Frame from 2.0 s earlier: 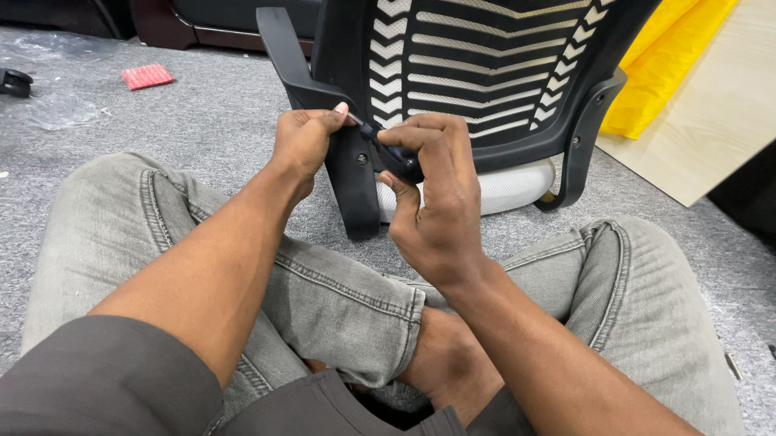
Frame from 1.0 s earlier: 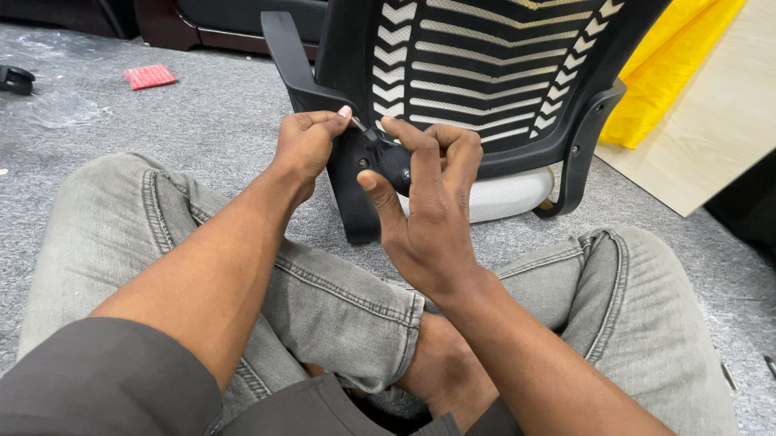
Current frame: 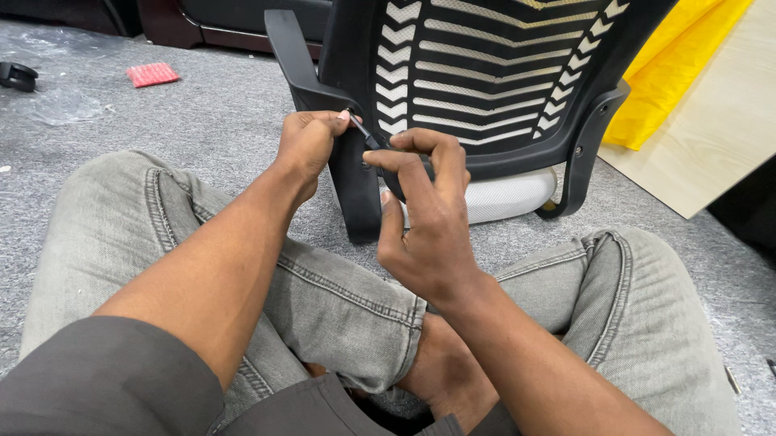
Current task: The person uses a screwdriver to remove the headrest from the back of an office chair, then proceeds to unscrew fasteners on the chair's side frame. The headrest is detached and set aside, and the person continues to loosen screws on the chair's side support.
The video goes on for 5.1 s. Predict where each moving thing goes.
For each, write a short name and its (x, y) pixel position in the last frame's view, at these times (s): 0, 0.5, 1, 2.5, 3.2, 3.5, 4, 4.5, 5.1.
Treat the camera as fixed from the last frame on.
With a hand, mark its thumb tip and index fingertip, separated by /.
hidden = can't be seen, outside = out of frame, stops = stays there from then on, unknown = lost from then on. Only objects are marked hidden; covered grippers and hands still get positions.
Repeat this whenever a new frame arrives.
black-handled screwdriver: (381, 150) (384, 146) (384, 150) (387, 148) (385, 149) (389, 150) (388, 154) (402, 149) (404, 142)
right hand: (392, 195)/(374, 163) (391, 191)/(383, 169) (404, 197)/(376, 177) (390, 184)/(396, 157) (389, 185)/(381, 176) (388, 188)/(390, 158) (394, 196)/(386, 186) (407, 162)/(425, 153) (431, 121)/(416, 148)

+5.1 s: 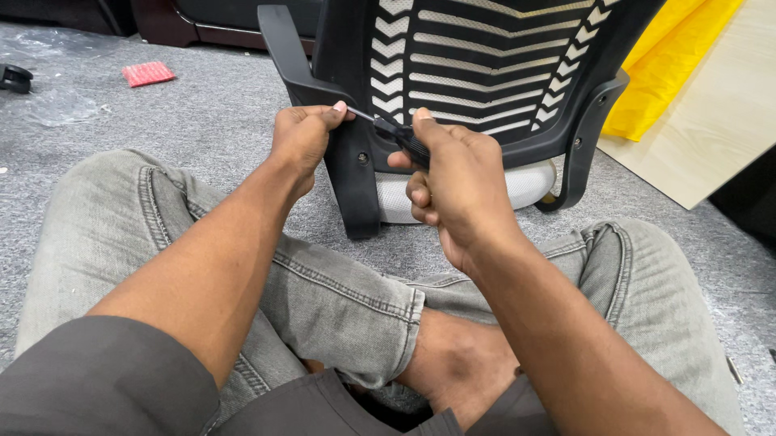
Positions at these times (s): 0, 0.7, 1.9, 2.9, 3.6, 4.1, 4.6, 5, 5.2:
black-handled screwdriver: (399, 134) (394, 140) (386, 151) (377, 150) (373, 149) (380, 148) (380, 157) (378, 162) (377, 154)
right hand: (425, 113)/(412, 140) (393, 153)/(398, 130) (384, 181)/(396, 147) (369, 188)/(376, 169) (391, 197)/(366, 162) (377, 188)/(378, 154) (365, 183)/(375, 143) (382, 190)/(373, 151) (371, 184)/(373, 155)

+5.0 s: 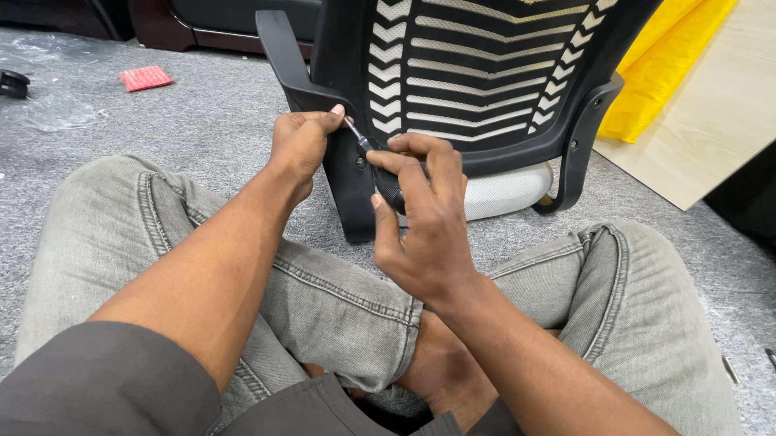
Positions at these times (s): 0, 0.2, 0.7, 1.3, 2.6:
right hand: (381, 195)/(372, 156) (370, 189)/(372, 161) (398, 206)/(383, 174) (393, 194)/(386, 178) (399, 194)/(395, 162)

